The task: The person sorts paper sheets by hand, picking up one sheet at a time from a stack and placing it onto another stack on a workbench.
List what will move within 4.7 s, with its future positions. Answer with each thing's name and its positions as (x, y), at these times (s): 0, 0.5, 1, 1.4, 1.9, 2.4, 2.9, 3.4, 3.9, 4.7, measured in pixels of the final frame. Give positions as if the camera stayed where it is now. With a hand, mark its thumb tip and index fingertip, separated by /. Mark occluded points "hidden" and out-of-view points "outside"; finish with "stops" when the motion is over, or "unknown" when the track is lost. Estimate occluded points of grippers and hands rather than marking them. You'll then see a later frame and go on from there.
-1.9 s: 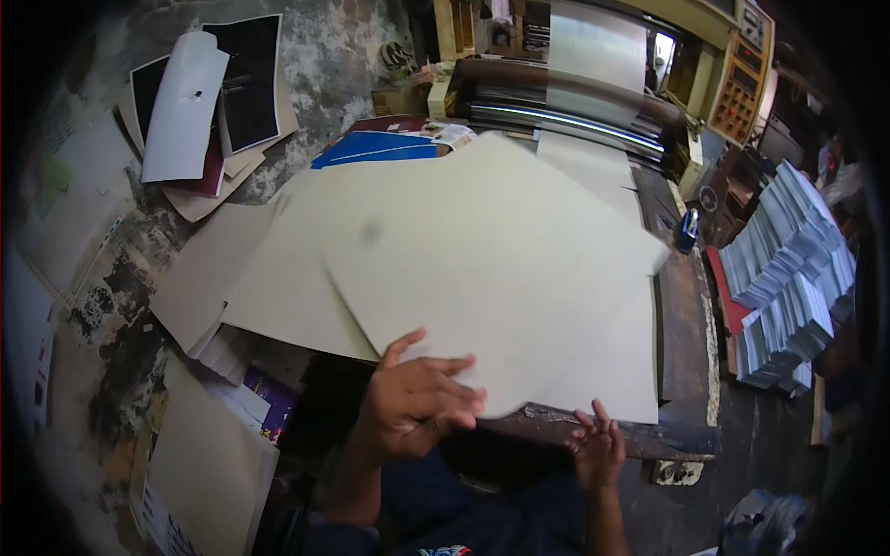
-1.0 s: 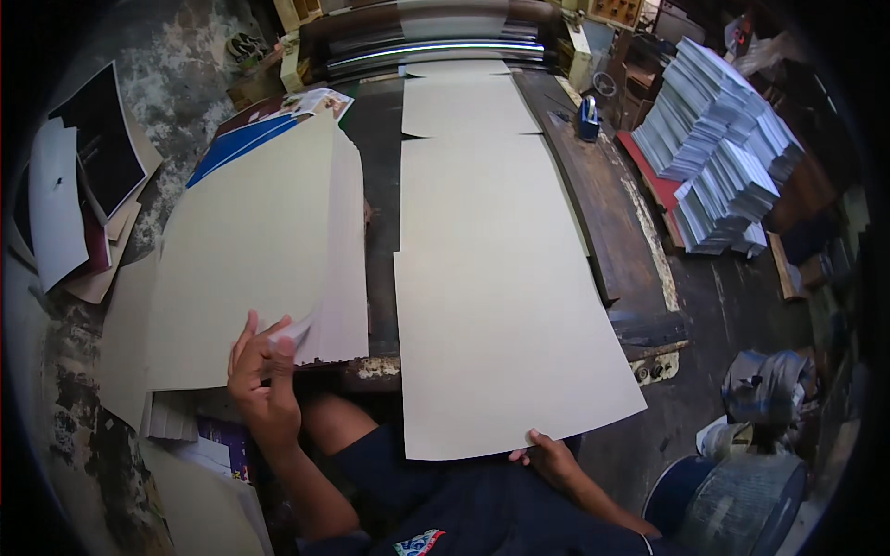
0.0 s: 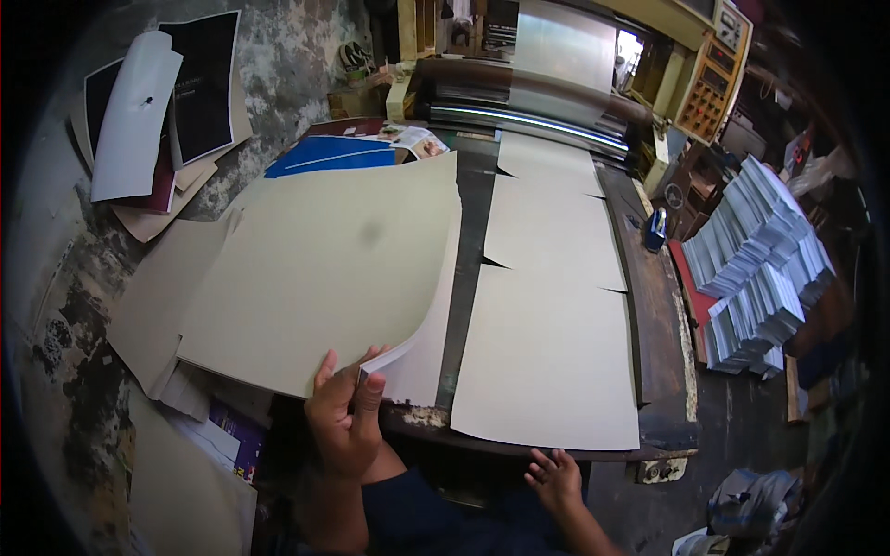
cream paper sheet: (545, 354) (518, 318) (518, 318) (556, 261) (668, 179) stops
cream paper sheet: (327, 271) (326, 259) (328, 279) (343, 275) (553, 311) (621, 332) (582, 345) (575, 270) (629, 209) (629, 209)
cream paper sheet: hidden hidden hidden hidden hidden (329, 297) (381, 278) (402, 270) (472, 267) (572, 354)
left hand: (381, 374)/(380, 357) (390, 369)/(391, 379) (407, 379)/(387, 372) (381, 388)/(381, 378) (437, 442)/(435, 449) (482, 488)/(481, 454) (393, 380)/(392, 376) (421, 402)/(416, 383) (437, 428)/(447, 404) (427, 437)/(408, 343)
right hand: (562, 447)/(544, 448) (439, 142)/(423, 155) (415, 165)/(413, 151) (559, 324)/(569, 307) (599, 366)/(547, 342) (594, 413)/(571, 420) (539, 401)/(527, 406) (548, 312)/(530, 318) (572, 306)/(529, 301) (529, 417)/(517, 426)

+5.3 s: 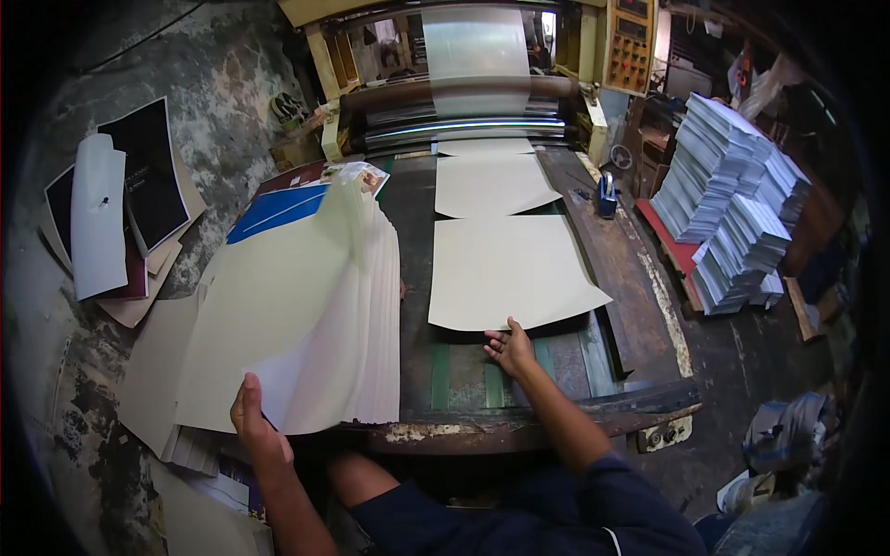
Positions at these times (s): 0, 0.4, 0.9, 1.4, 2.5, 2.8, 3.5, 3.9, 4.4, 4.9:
cream paper sheet: (512, 271) (507, 253) (482, 179) (482, 179) (482, 179) (482, 179) (482, 179) (482, 179) (482, 179) hidden
cream paper sheet: (271, 306) (440, 299) (522, 376) (516, 315) (468, 202) stops
cream paper sheet: hidden (232, 343) (279, 315) (276, 318) (524, 404) (526, 387) (501, 179) stops
cream paper sheet: hidden hidden hidden hidden (280, 318) (278, 317) (405, 309) (500, 365) (524, 410) (516, 369)
cream paper sheet: hidden hidden hidden hidden hidden hidden (220, 354) (220, 354) (278, 322) (267, 338)
left hand: (245, 376)/(267, 374) (398, 481)/(406, 473) (344, 422)/(340, 395) (323, 398)/(327, 398) (348, 429)/(334, 391) (314, 393)/(326, 396) (360, 460)/(374, 464) (383, 449)/(357, 412) (334, 420)/(331, 398) (331, 397)/(328, 386)
right hand: (512, 316)/(497, 325) (531, 376)/(493, 369) (514, 447)/(503, 452) (521, 372)/(507, 382) (521, 479)/(509, 484) (530, 451)/(514, 460) (551, 401)/(528, 395) (545, 447)/(534, 449) (529, 486)/(519, 491) (543, 436)/(529, 442)

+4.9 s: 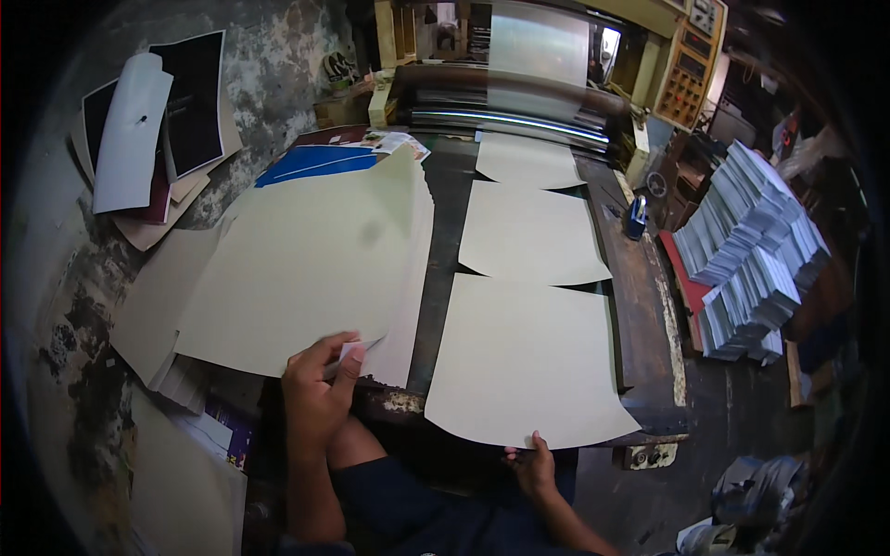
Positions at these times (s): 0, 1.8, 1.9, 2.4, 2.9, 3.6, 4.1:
cream paper sheet: (528, 359) (557, 246) stops
cream paper sheet: (306, 271) (537, 386) (540, 387) (581, 346) (578, 305) (598, 257) (598, 257)
cream paper sheet: hidden (327, 268) (327, 268) (327, 268) (327, 268) (340, 259) (405, 255)
left hand: (354, 346)/(350, 335) outside outside outside (351, 309)/(345, 262) (340, 369)/(351, 346) (335, 385)/(346, 402)
right hand: (538, 432)/(521, 436) (520, 447)/(503, 453) (517, 452)/(501, 457) (528, 404)/(512, 409) (530, 348)/(516, 353) (534, 345)/(534, 340) (549, 355)/(520, 337)

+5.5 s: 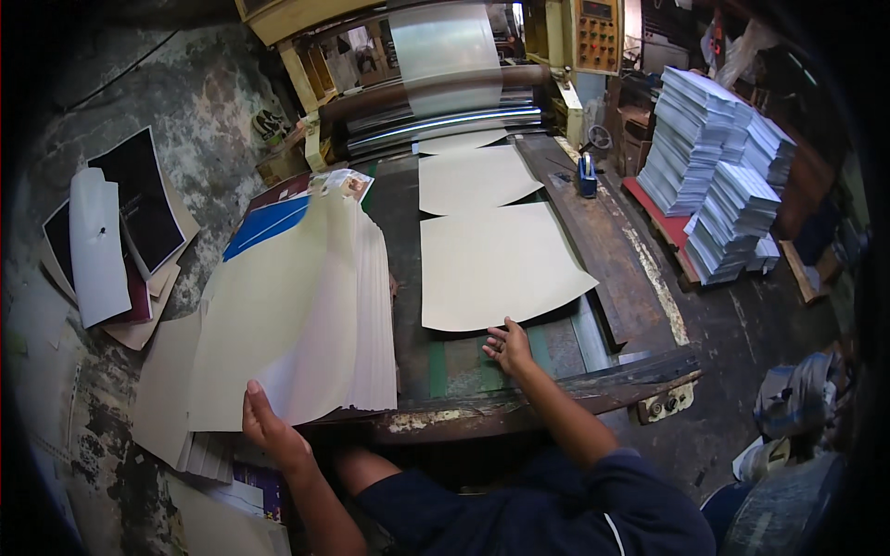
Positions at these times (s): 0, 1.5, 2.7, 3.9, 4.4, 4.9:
cream paper sheet: (498, 264) (421, 174) (421, 174) (421, 174) (421, 174) hidden
cream paper sheet: (271, 313) (506, 298) (417, 168) stops
cream paper sheet: hidden (274, 321) (499, 383) hidden (423, 169) (423, 169)
cream paper sheet: hidden hidden (275, 320) (424, 329) (497, 379) (499, 358)
left hand: (253, 385)/(278, 385) (285, 386)/(298, 393) (324, 392)/(326, 387) (426, 474)/(420, 448) (331, 403)/(326, 391) (322, 391)/(318, 379)
right hand: (506, 317)/(498, 322) (517, 350)/(500, 361) (521, 456)/(508, 465) (549, 384)/(530, 386) (528, 449)/(517, 455) (530, 429)/(515, 440)

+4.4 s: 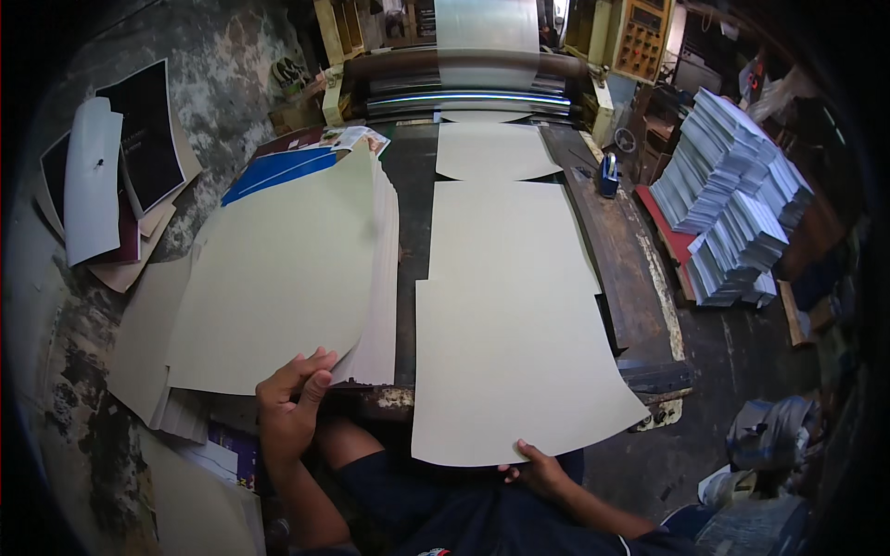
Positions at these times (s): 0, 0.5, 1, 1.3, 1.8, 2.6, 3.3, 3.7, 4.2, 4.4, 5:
cream paper sheet: (517, 368) (521, 347) (516, 302) (503, 141) stops
cream paper sheet: (278, 271) (278, 273) (254, 269) (407, 273) (515, 339) (524, 357) (521, 290) (512, 190) stops
cream paper sheet: hidden hidden hidden (221, 314) (276, 275) (284, 266) (269, 266) (457, 307) (527, 374) (527, 379) (540, 356)
cream paper sheet: hidden hidden hidden hidden hidden hidden hidden hidden (480, 466) (486, 466) (526, 268)
left hand: (331, 373)/(327, 359) (323, 358)/(319, 344) (275, 363)/(290, 354) (405, 443)/(406, 434) (359, 389)/(340, 359) (320, 365)/(315, 340) (273, 373)/(239, 350) (406, 454)/(400, 428) (426, 429)/(429, 394) (422, 433)/(427, 400) (429, 407)/(429, 368)
right hand: (520, 441)/(507, 446) (524, 421)/(507, 430) (528, 368)/(509, 374) (553, 361)/(522, 357) (536, 407)/(522, 415) (527, 430)/(510, 439) (531, 357)/(511, 365) (571, 354)/(535, 354) (552, 459)/(534, 456) (533, 477)/(515, 476) (524, 407)/(514, 406)

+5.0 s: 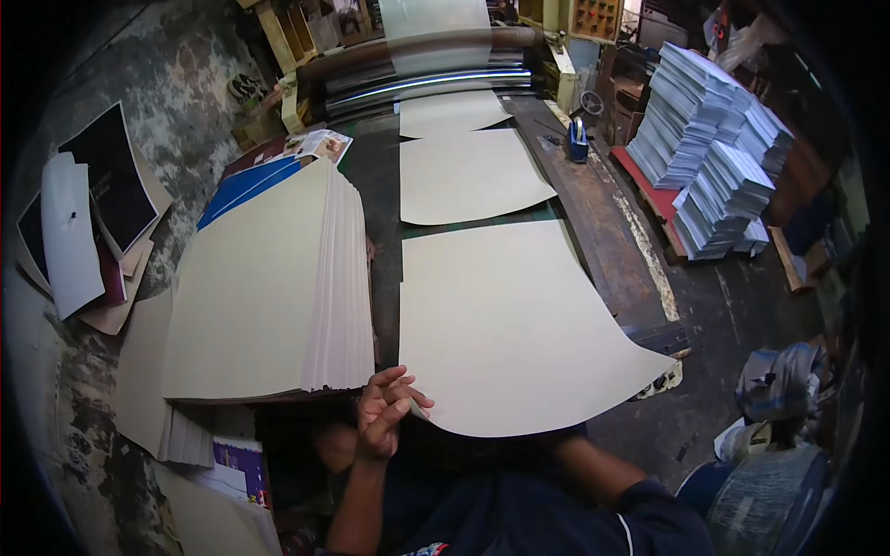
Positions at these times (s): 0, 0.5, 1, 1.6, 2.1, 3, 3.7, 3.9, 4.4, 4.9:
cream paper sheet: (508, 341) (500, 318) (492, 309) (494, 351) (493, 299) (467, 155) stops
cream paper sheet: (480, 250) (472, 221) (454, 98) stops
cream paper sheet: (248, 285) (248, 285) (248, 285) (248, 285) (248, 285) (249, 281) (271, 270) (395, 248) (494, 308) (486, 244)
cream paper sheet: hidden hidden hidden hidden hidden hidden hidden (214, 321) (214, 321) (233, 293)
left hand: (406, 404)/(403, 364) (400, 381)/(403, 348) (616, 511)/(637, 479) (622, 525)/(642, 523) (284, 297)/(270, 259) (252, 344)/(269, 350) (288, 374)/(306, 363) (390, 416)/(391, 396) (300, 348)/(283, 312) (263, 349)/(281, 342)
right hand: (513, 390)/(504, 389) (511, 388)/(503, 388) (513, 385)/(502, 396) (524, 417)/(503, 434) (519, 357)/(498, 369) outside/(405, 494) (452, 272)/(435, 276) (480, 322)/(452, 332) (486, 378)/(478, 387) (486, 295)/(470, 308)

